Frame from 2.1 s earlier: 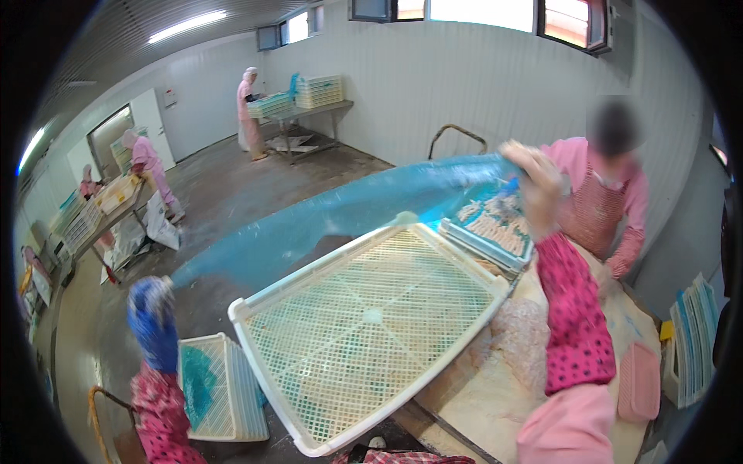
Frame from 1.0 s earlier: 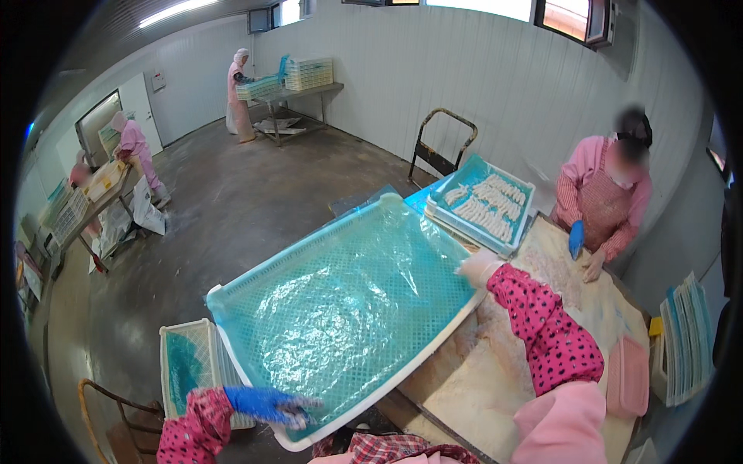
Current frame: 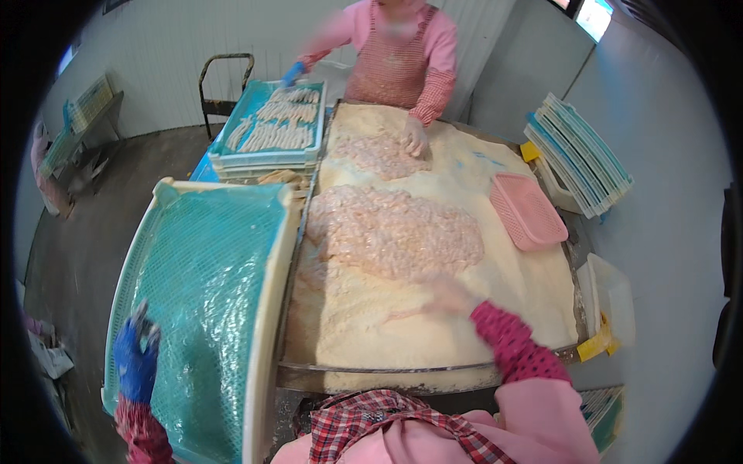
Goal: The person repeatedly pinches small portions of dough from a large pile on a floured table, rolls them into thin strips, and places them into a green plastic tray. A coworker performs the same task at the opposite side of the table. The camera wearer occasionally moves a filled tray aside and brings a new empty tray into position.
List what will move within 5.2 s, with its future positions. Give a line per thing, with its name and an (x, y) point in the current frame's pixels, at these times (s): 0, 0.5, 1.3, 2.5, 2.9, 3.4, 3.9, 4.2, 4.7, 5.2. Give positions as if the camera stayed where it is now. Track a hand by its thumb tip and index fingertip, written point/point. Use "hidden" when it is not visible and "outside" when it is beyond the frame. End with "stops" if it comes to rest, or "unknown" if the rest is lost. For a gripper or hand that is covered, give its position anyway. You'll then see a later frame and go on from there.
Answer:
pale pink dough strip: (404, 313) (404, 307) (414, 309) hidden hidden hidden (254, 256) stops
pale pink dough strip: hidden hidden hidden (426, 311) (433, 321) (398, 324) (381, 322) (388, 309) (402, 321) (415, 317)
small pink dough piece: hidden hidden hidden hidden hidden (447, 240) (432, 322) (434, 325) hidden hidden
left hand: (158, 335)/(146, 302) (402, 329)/(406, 304) (408, 315)/(402, 290) (425, 339)/(420, 304) (440, 326)/(441, 317) (406, 328)/(408, 316) (387, 325)/(385, 313) (391, 308)/(390, 303) (389, 308)/(406, 299) (410, 312)/(414, 303)
right hand: (419, 307)/(416, 280) (454, 318)/(455, 305) (417, 318)/(411, 289) (445, 325)/(441, 305) (451, 243)/(451, 237) (446, 247)/(443, 243) (452, 309)/(448, 300) (437, 325)/(434, 315) (424, 333)/(422, 323) (425, 312)/(419, 285)

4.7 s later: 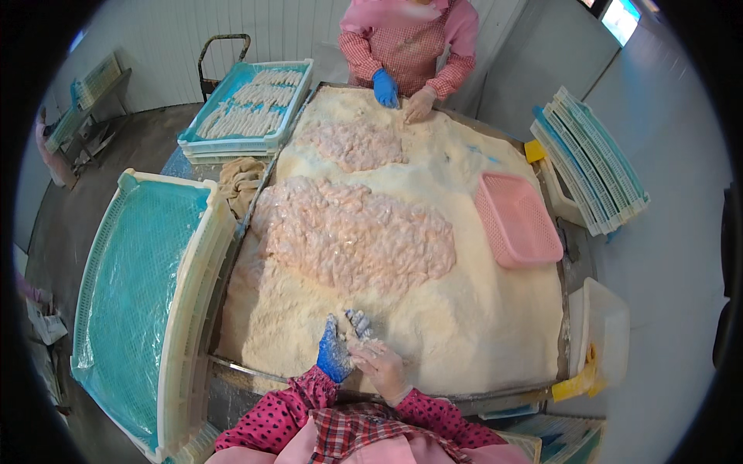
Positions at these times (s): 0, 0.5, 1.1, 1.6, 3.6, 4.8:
pale pink dough strip: (347, 334) (363, 332) (170, 295) (161, 344) stops
pale pink dough strip: hidden hidden (441, 235) (394, 323) hidden hidden
pale pink dough strip: hidden hidden hidden hidden (364, 335) (386, 346)
left hand: (332, 319)/(354, 311) (356, 327)/(366, 315) (155, 292)/(165, 272) (258, 340)/(242, 305) (232, 358)/(221, 335) (375, 339)/(388, 331)
right hand: (362, 356)/(360, 344) (360, 336)/(359, 303) (443, 238)/(445, 233) (407, 340)/(404, 324) (411, 340)/(409, 327) (379, 337)/(381, 312)

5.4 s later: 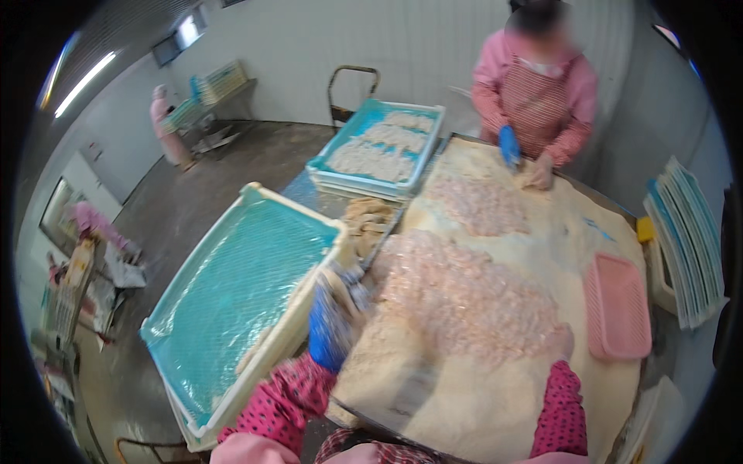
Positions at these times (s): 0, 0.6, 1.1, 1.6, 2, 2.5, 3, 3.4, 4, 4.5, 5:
pale pink dough strip: (342, 296) (290, 288) stops
pale pink dough strip: (560, 333) (497, 395) (446, 404) (453, 395) (294, 335) (251, 341) stops
pale pink dough strip: hidden hidden hidden hidden hidden (553, 351) (489, 393) (469, 405) (474, 408) (320, 327) (252, 331)
left hand: (330, 283)/(345, 272) (350, 325)/(346, 294) (445, 403)/(452, 384) (449, 384)/(460, 371) (278, 317)/(299, 306) (239, 335)/(239, 318) (472, 415)/(479, 395) (449, 412)/(457, 399) (476, 400)/(482, 397) (292, 312)/(310, 299) (227, 327)/(237, 316)
right hand: (552, 334)/(556, 330) (499, 402)/(499, 390) (483, 415)/(499, 398) (452, 404)/(473, 370) (543, 345)/(546, 345) (536, 352)/(537, 350) (504, 386)/(509, 379) (534, 342)/(536, 340) (506, 395)/(517, 383) (535, 347)/(540, 345) (537, 354)/(542, 348)

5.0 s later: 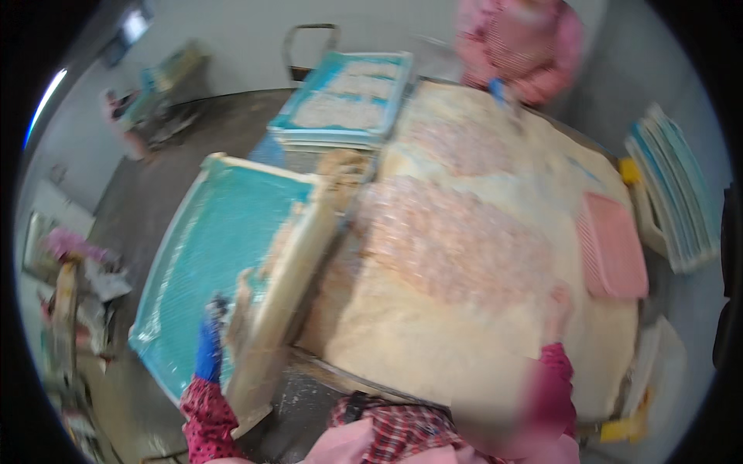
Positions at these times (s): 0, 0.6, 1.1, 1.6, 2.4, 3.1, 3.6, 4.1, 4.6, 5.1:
pale pink dough strip: (560, 295) (496, 349) (442, 352) (464, 356) (403, 349) (435, 347) (395, 342) (260, 235) (275, 226) (275, 226)
pale pink dough strip: hidden hidden hidden hidden hidden hidden hidden (469, 201) (462, 348) (479, 344)
left hand: (213, 309)/(223, 294) (464, 357)/(481, 338) (438, 342)/(447, 340) (458, 342)/(471, 325) (399, 337)/(407, 327) (438, 353)/(439, 325) (372, 323)/(396, 314) (244, 201)/(264, 192) (422, 367)/(444, 330) (462, 350)/(469, 332)
right hand: (538, 297)/(542, 290) (508, 362)/(515, 347) (495, 356)/(498, 342) (461, 361)/(459, 336) (426, 391)/(417, 380) (441, 381)/(448, 333) (434, 272)/(446, 249) (461, 214)/(465, 206) (478, 361)/(485, 336) (498, 355)/(508, 338)

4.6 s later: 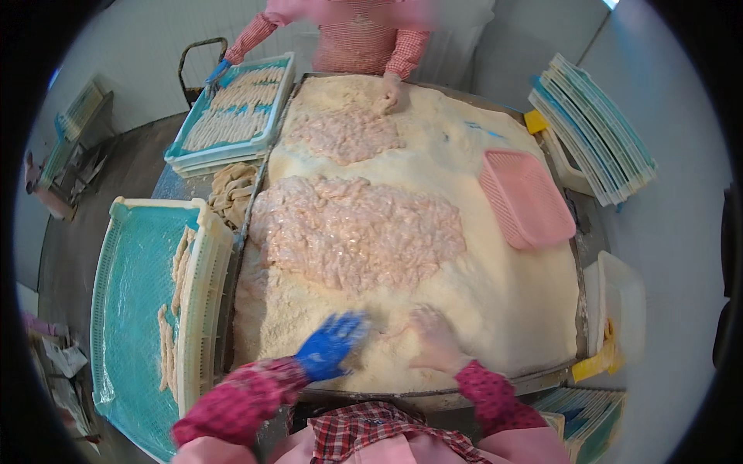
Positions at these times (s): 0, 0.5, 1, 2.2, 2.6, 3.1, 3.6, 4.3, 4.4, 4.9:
pale pink dough strip: (392, 334) (409, 326) (364, 333) (165, 350) stops
pale pink dough strip: hidden hidden hidden (396, 333) (398, 322) (356, 326) (140, 235) (176, 262) stops
pale pink dough strip: hidden hidden hidden hidden hidden hidden hidden (407, 318) (412, 344) (406, 327)
left hand: (358, 362)/(367, 320) (396, 335)/(399, 317) (350, 318)/(357, 299) (230, 344)/(217, 311) (399, 341)/(400, 318) (353, 329)/(365, 318) (149, 235)/(162, 231) (238, 321)/(230, 285) (322, 366)/(318, 323) (391, 348)/(394, 324)
right hand: (414, 343)/(414, 316) (434, 332)/(439, 314) (368, 325)/(366, 290) (422, 325)/(416, 313) (431, 332)/(440, 312) (355, 328)/(355, 291) (393, 226)/(391, 220) (413, 322)/(413, 306) (431, 344)/(434, 319) (455, 336)/(467, 324)

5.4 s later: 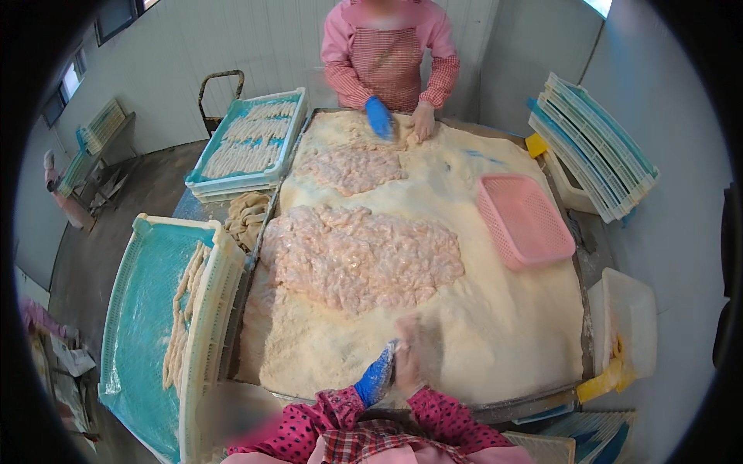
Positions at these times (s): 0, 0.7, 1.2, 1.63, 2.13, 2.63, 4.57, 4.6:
pale pink dough strip: (395, 360) (122, 318) (165, 347) stops
pale pink dough strip: hidden hidden (402, 303) (384, 346) (364, 334) (347, 364) (162, 419) (172, 425)
small pink dough piece: hidden hidden hidden hidden (401, 273) (407, 346) hidden hidden
left hand: (390, 349)/(396, 338) (126, 316)/(139, 307) (163, 337)/(164, 320) (380, 362)/(379, 341) (371, 339)/(370, 328) (351, 369)/(356, 352) (147, 410)/(146, 396) (156, 418)/(153, 404)
right hand: (393, 349)/(391, 324) (392, 284)/(392, 274) (398, 318)/(396, 308) (406, 345)/(408, 335) (393, 281)/(395, 273) (417, 336)/(430, 318) (431, 344)/(432, 330) (438, 338)/(437, 325)

